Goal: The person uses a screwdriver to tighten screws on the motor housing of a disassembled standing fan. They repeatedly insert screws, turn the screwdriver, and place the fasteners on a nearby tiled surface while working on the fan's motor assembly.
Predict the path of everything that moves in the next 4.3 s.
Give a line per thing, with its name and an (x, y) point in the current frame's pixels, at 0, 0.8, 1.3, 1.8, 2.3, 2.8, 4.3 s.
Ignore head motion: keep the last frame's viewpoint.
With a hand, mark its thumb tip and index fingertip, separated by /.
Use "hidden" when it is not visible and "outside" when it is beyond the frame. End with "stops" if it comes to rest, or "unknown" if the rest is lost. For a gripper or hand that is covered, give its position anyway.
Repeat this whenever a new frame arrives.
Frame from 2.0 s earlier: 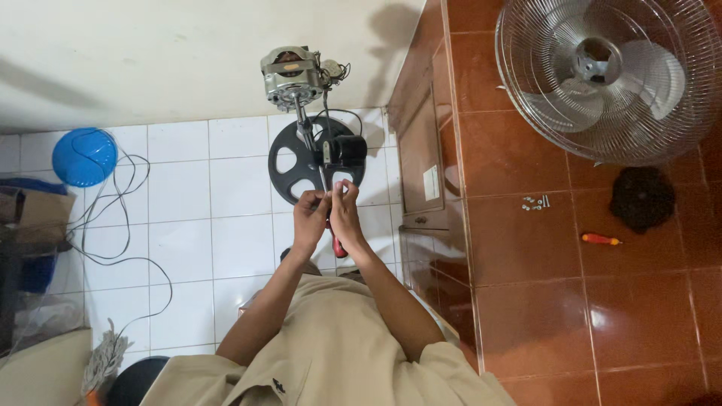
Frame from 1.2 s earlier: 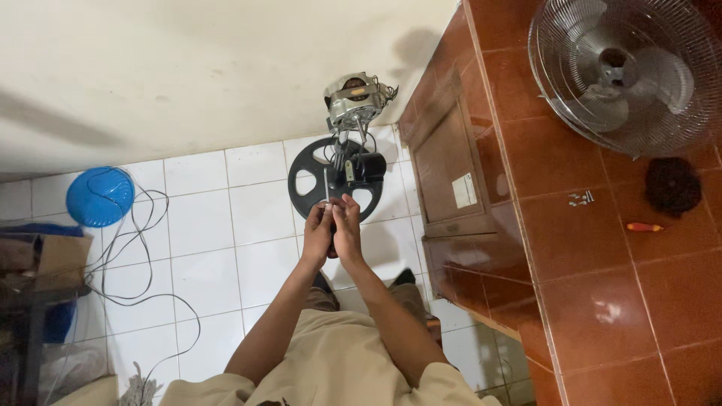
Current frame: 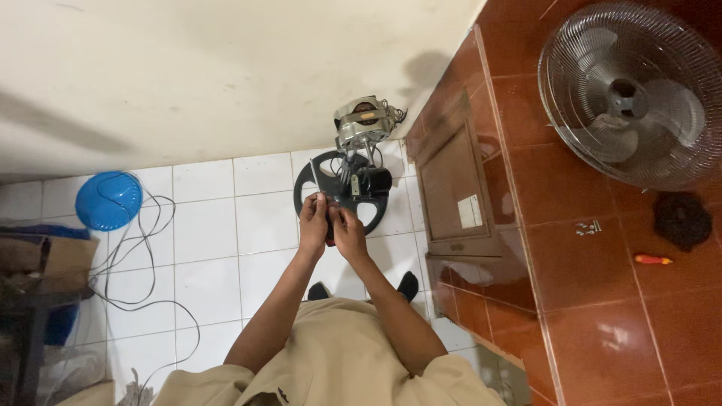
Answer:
red and black screwdriver: (324, 209) (294, 201) (311, 191) (341, 183) (373, 160) (372, 166) (386, 206)
small metal screw: (322, 196) (294, 190) (307, 188) (329, 184) (347, 155) hidden hidden
left hand: (319, 195)/(327, 196) (291, 189)/(300, 190) (307, 188)/(314, 187) (325, 183)/(331, 181) (347, 155)/(358, 163) (351, 155)/(367, 159) (366, 196)/(373, 198)
right hand: (332, 210)/(333, 216) (296, 207)/(296, 205) (311, 203)/(310, 204) (334, 190)/(337, 188) (363, 154)/(362, 165) (359, 162)/(358, 160) (373, 203)/(371, 201)

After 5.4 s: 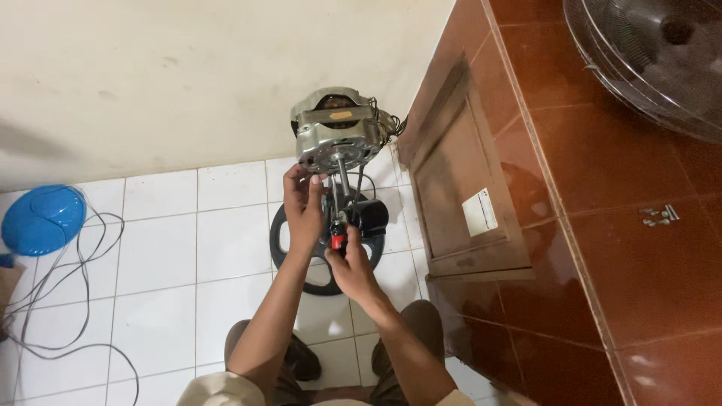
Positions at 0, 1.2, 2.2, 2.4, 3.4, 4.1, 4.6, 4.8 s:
red and black screwdriver: (337, 233) (342, 216) (346, 230) (348, 231) (352, 227) (346, 224) (350, 227) (351, 221)
left hand: (316, 178)/(307, 165) (318, 164)/(318, 150) (326, 176)/(321, 163) (325, 176)/(321, 164) (311, 162)/(293, 132) (310, 160)/(307, 140) (313, 164)/(310, 147) (310, 165)/(308, 148)
right hand: (328, 249)/(336, 226) (336, 231)/(344, 214) (342, 247)/(347, 228) (343, 248)/(348, 231) (356, 239)/(355, 224) (352, 238)/(350, 221) (357, 241)/(353, 224) (358, 235)/(355, 220)

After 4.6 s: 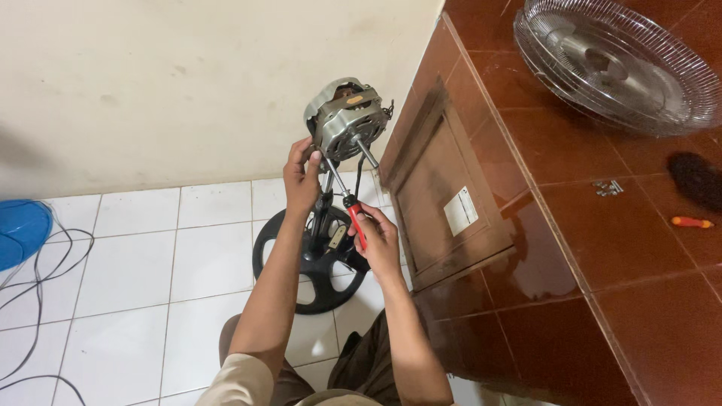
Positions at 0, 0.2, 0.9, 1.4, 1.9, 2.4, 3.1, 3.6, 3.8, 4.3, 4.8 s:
red and black screwdriver: (352, 205) (352, 202) (349, 198) (350, 203) (351, 201) (354, 198) (354, 196) (357, 194) stops
right hand: (359, 216)/(354, 204) (359, 212)/(355, 202) (365, 201)/(344, 205) (361, 205)/(352, 212) (363, 204)/(353, 210) (363, 201)/(353, 206) (361, 201)/(353, 204) (363, 198)/(358, 197) (365, 199)/(361, 197) (357, 206)/(367, 187) (371, 193)/(364, 198)

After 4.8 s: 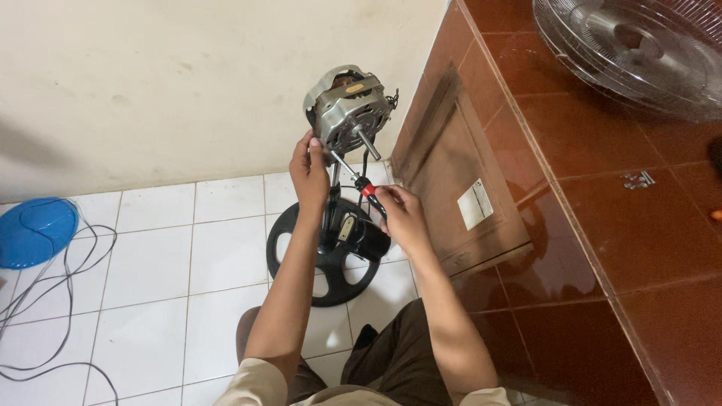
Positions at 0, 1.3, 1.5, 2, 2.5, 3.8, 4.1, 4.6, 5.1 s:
left hand: (316, 141)/(318, 130) (338, 147)/(319, 125) (336, 149)/(315, 125) (332, 150)/(317, 124) (307, 133)/(317, 134) stops
right hand: (378, 189)/(372, 194) (367, 197)/(377, 186) (384, 190)/(373, 191) (378, 199)/(369, 200) (370, 201)/(371, 196) (366, 201)/(377, 197) (369, 197)/(378, 190) (369, 202)/(374, 201) (363, 207)/(380, 198)

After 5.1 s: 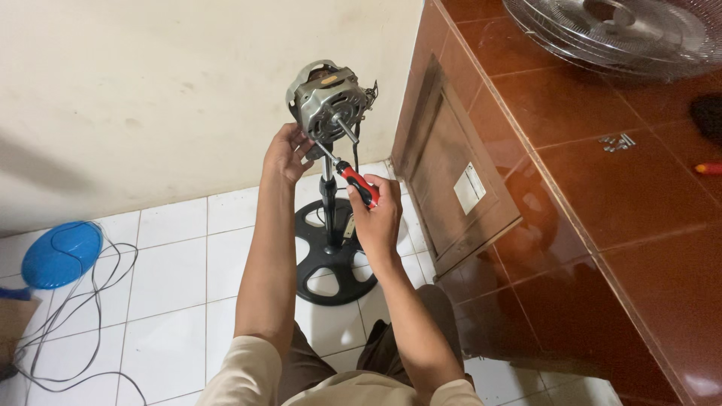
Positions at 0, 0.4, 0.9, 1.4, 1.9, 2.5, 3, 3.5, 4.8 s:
right hand: (350, 188)/(366, 178) (359, 183)/(375, 171) (360, 186)/(372, 174) (348, 189)/(369, 176) (349, 193)/(365, 181) (353, 191)/(366, 181) (369, 186)/(365, 190) (355, 189)/(364, 184) (368, 186)/(370, 180)

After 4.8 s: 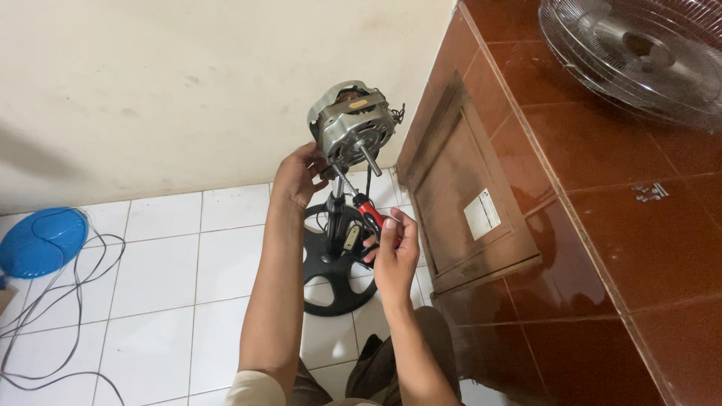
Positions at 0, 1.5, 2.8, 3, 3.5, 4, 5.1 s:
right hand: (387, 222)/(388, 212) (369, 231)/(378, 220) (376, 228)/(382, 218) (369, 233)/(381, 219) (375, 232)/(379, 221) (378, 231)/(380, 222) (382, 223)/(374, 223)

